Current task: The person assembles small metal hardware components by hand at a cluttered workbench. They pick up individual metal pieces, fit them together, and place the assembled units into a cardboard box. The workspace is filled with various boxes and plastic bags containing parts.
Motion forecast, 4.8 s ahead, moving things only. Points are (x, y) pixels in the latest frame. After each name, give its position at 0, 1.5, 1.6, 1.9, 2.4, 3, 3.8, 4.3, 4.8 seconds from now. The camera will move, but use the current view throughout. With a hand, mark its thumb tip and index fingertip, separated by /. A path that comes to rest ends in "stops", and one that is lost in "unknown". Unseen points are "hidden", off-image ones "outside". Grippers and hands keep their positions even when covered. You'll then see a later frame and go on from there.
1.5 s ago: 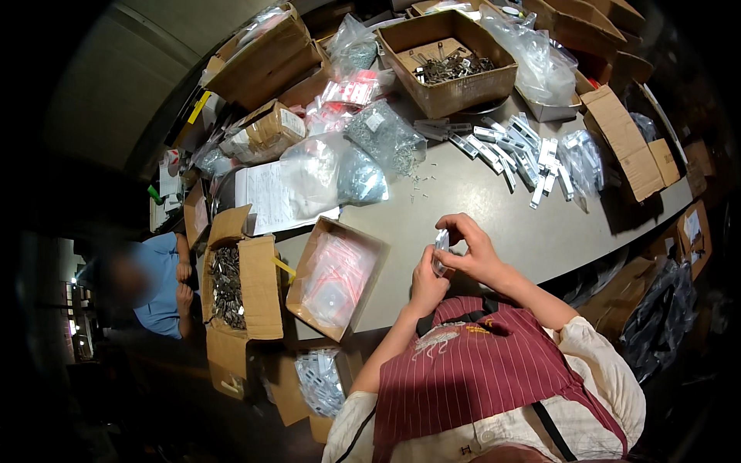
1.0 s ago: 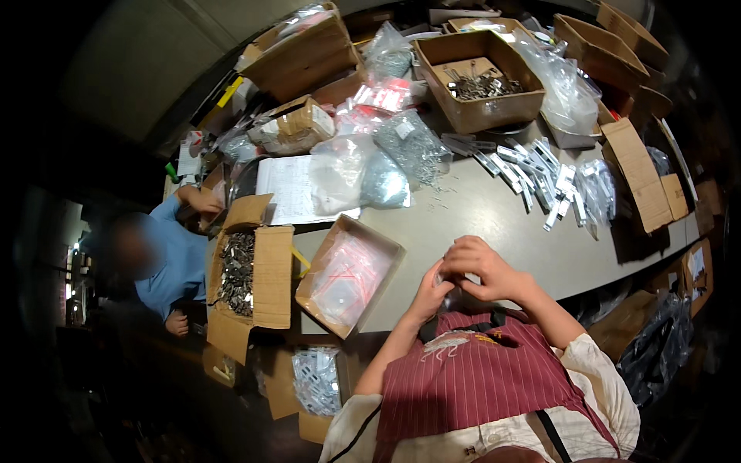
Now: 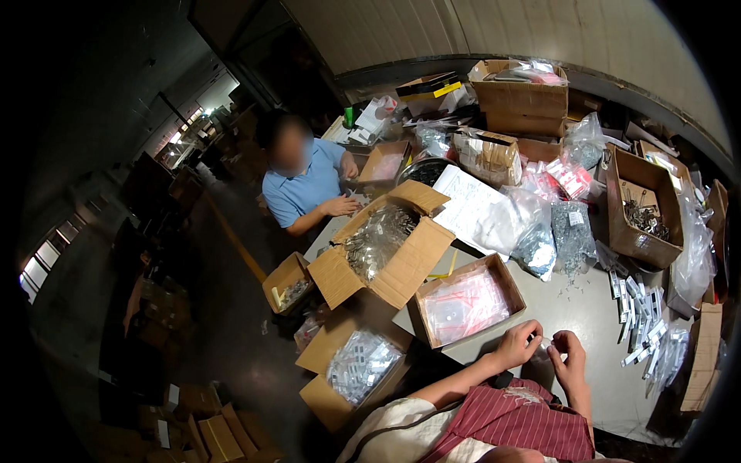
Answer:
small clear zip bag: hidden hidden hidden hidden hidden (486, 331) (510, 363) (538, 357) (534, 343)
left hand: (540, 337)/(538, 334) (345, 354)/(345, 352) (343, 348)/(344, 347) (407, 339)/(408, 337) (477, 320)/(472, 291) (469, 320)/(473, 302) (513, 345)/(505, 344) (538, 358)/(542, 340) (536, 347)/(541, 333)
right hand: (551, 350)/(557, 342) (492, 301)/(497, 279) (493, 303)/(501, 279) (494, 300)/(496, 298) (497, 314)/(487, 306) (493, 333)/(502, 308) (518, 368)/(520, 354) (545, 373)/(544, 351) (577, 300)/(576, 287)

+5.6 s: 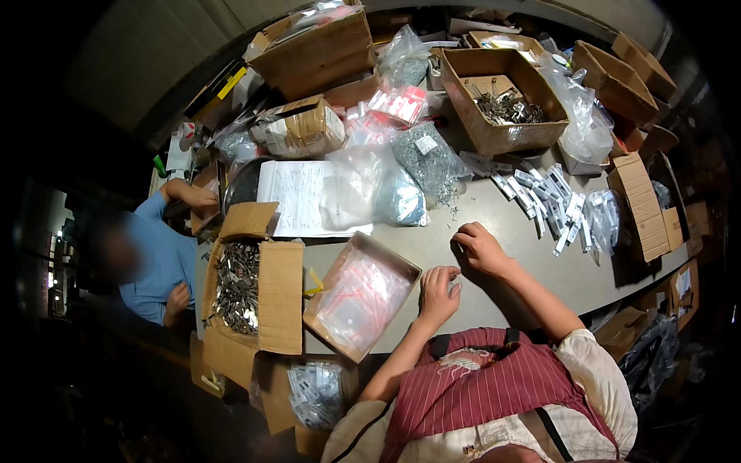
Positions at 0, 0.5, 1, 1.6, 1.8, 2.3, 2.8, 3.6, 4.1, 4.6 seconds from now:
silver slotted metal latch: hidden hidden hidden hidden hidden hidden hidden (502, 202) (499, 249) (490, 275)
silver slotted metal latch: hidden hidden hidden hidden hidden hidden hidden (490, 194) (478, 245) (475, 271)
silver slotted metal latch: hidden hidden hidden hidden hidden hidden hidden hidden (489, 266) (453, 264)
pinch of small screws: (454, 241) (471, 251) (460, 258) (461, 267) (455, 265) hidden hidden hidden hidden hidden
right hand: (469, 250)/(456, 240) (486, 257)/(475, 244) (472, 265)/(467, 259) (467, 272)/(464, 261) (470, 267)/(460, 257) (469, 250)/(472, 241) (504, 240)/(506, 217) (502, 220)/(513, 217) (503, 258)/(507, 250) (493, 284)/(489, 278)

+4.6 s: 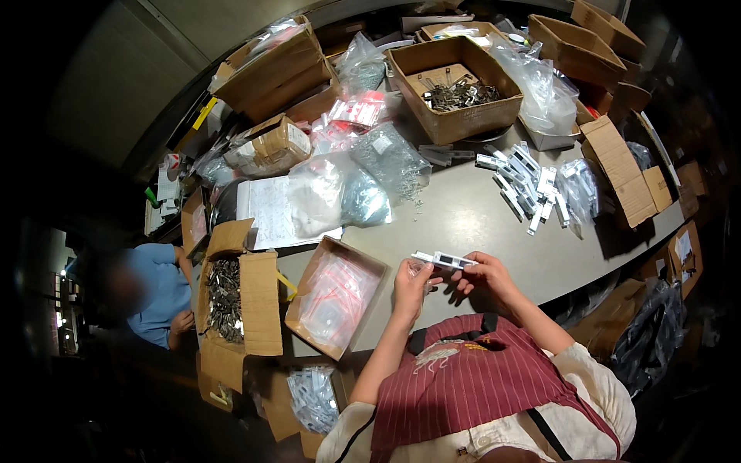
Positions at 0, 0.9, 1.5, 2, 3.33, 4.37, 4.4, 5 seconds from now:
small clear zip bag: (415, 272) (432, 285) (435, 288) (440, 287) (430, 278) (450, 285) (450, 285) (453, 294)
silver slotted metal latch: (461, 263) (458, 265) (461, 263) (462, 265) (462, 277) (473, 274) (473, 274) (476, 283)
silver slotted metal latch: (446, 260) (447, 269) (444, 275) (449, 273) (454, 283) (462, 273) (462, 273) (466, 282)
left hand: (430, 264)/(426, 266) (453, 281)/(437, 275) (453, 283)/(439, 281) (453, 281)/(442, 280) (445, 276)/(442, 270) (459, 283)/(461, 282) (460, 283)/(462, 282) (461, 290)/(460, 281)
right hand: (466, 271)/(461, 266) (462, 274)/(455, 270) (464, 270)/(457, 266) (464, 272)/(456, 269) (473, 280)/(466, 270) (469, 270)/(472, 254) (469, 271)/(472, 254) (471, 271)/(467, 262)

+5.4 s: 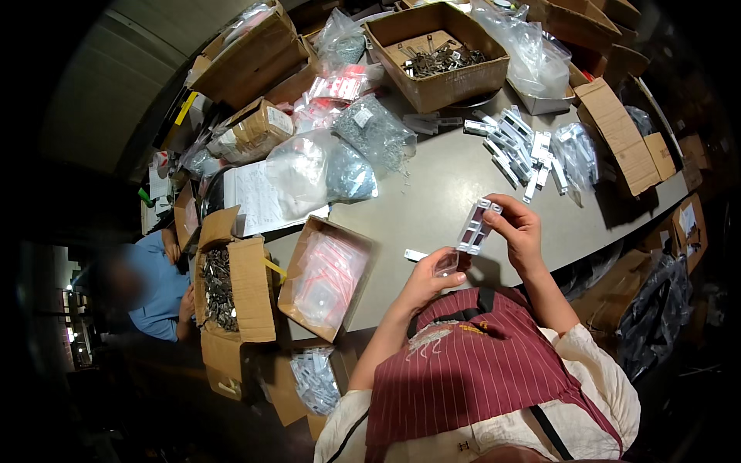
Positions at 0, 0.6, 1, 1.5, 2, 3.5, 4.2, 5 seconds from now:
small clear zip bag: (447, 267) (443, 275) (445, 268) (432, 269) (431, 246) (425, 263) (326, 310) hidden
silver slotted metal latch: (483, 228) (446, 220) (443, 234) (440, 275) (439, 249) hidden (331, 302) hidden
silver slotted metal latch: (472, 226) (433, 219) (429, 235) (427, 279) (425, 251) hidden (328, 312) hidden
left hand: (466, 275)/(466, 256) (446, 242)/(458, 235) (442, 239)/(455, 230) (438, 263)/(453, 233) (412, 229)/(416, 226) (421, 255)/(418, 250) (296, 315)/(299, 313) (308, 356)/(303, 353)
right hand: (485, 218)/(481, 202) (443, 208)/(435, 192) (435, 217)/(428, 207) (441, 249)/(436, 241) (445, 226)/(444, 219) (437, 255)/(438, 247) (390, 250)/(386, 246) (347, 259)/(347, 255)

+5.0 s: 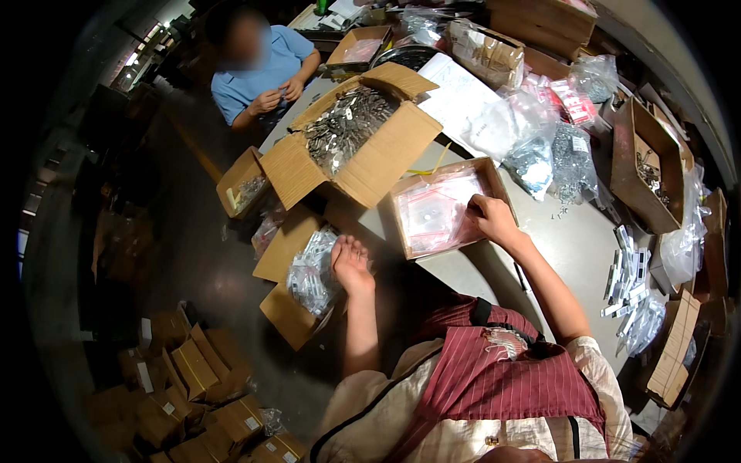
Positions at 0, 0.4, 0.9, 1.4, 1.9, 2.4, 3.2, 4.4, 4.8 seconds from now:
small clear zip bag: hidden (499, 223) (522, 288) (526, 301) (533, 284) (519, 264) (523, 280) (514, 262) (513, 262)
left hand: (347, 245)/(345, 238) (495, 254)/(499, 207) (520, 279)/(523, 273) (532, 274)/(527, 275) (534, 277)/(529, 266) (521, 267)/(526, 254) (526, 289)/(531, 273) (527, 269)/(530, 256) (525, 270)/(529, 256)
right hand: (470, 213)/(472, 211) (516, 218)/(511, 221) (534, 282)/(531, 281) (530, 306)/(526, 306) (555, 294)/(559, 273) (547, 265)/(541, 247) (559, 274)/(559, 267) (554, 275)/(558, 275) (550, 283)/(551, 270)

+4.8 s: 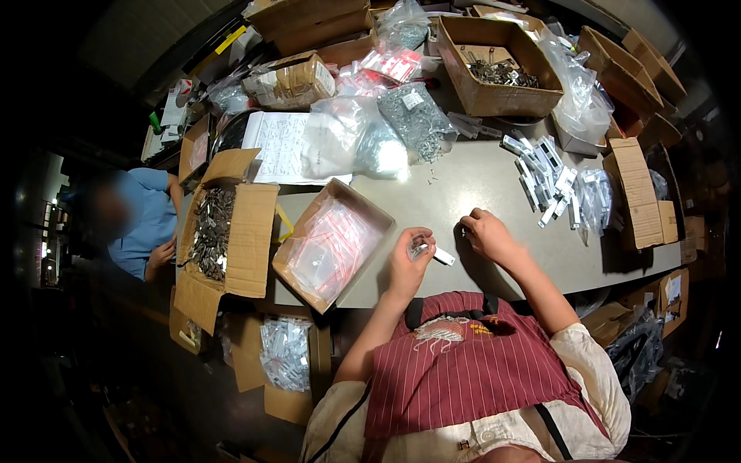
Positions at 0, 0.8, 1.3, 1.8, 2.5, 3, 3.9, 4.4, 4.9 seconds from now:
small clear zip bag: (417, 249) (434, 255) (432, 255) (424, 254) (427, 255) (427, 254) (423, 253) (442, 260) (437, 267)
silver slotted metal latch: (441, 256) (441, 256) (441, 256) (441, 256) (441, 256) (441, 256) (448, 245) (459, 255) (464, 252)
silver slotted metal latch: hidden hidden hidden (527, 192) (449, 231) (450, 231) (449, 241) (459, 249) (456, 244)
pinch of small screws: (463, 229) (438, 243) (440, 248) hidden hidden hidden hidden hidden hidden
left hand: (433, 247)/(428, 233) (441, 257)/(440, 241) (437, 256)/(434, 243) (430, 253)/(427, 244) (433, 257)/(430, 246) (431, 256)/(429, 245) (424, 256)/(423, 244) (443, 264)/(447, 255) (449, 265)/(458, 251)
right hand: (471, 236)/(465, 224) (450, 244)/(446, 238) (449, 253)/(448, 240) (525, 206)/(527, 197) (460, 241)/(460, 229) (461, 246)/(461, 237) (456, 259)/(456, 242) (452, 261)/(449, 245) (458, 269)/(444, 262)

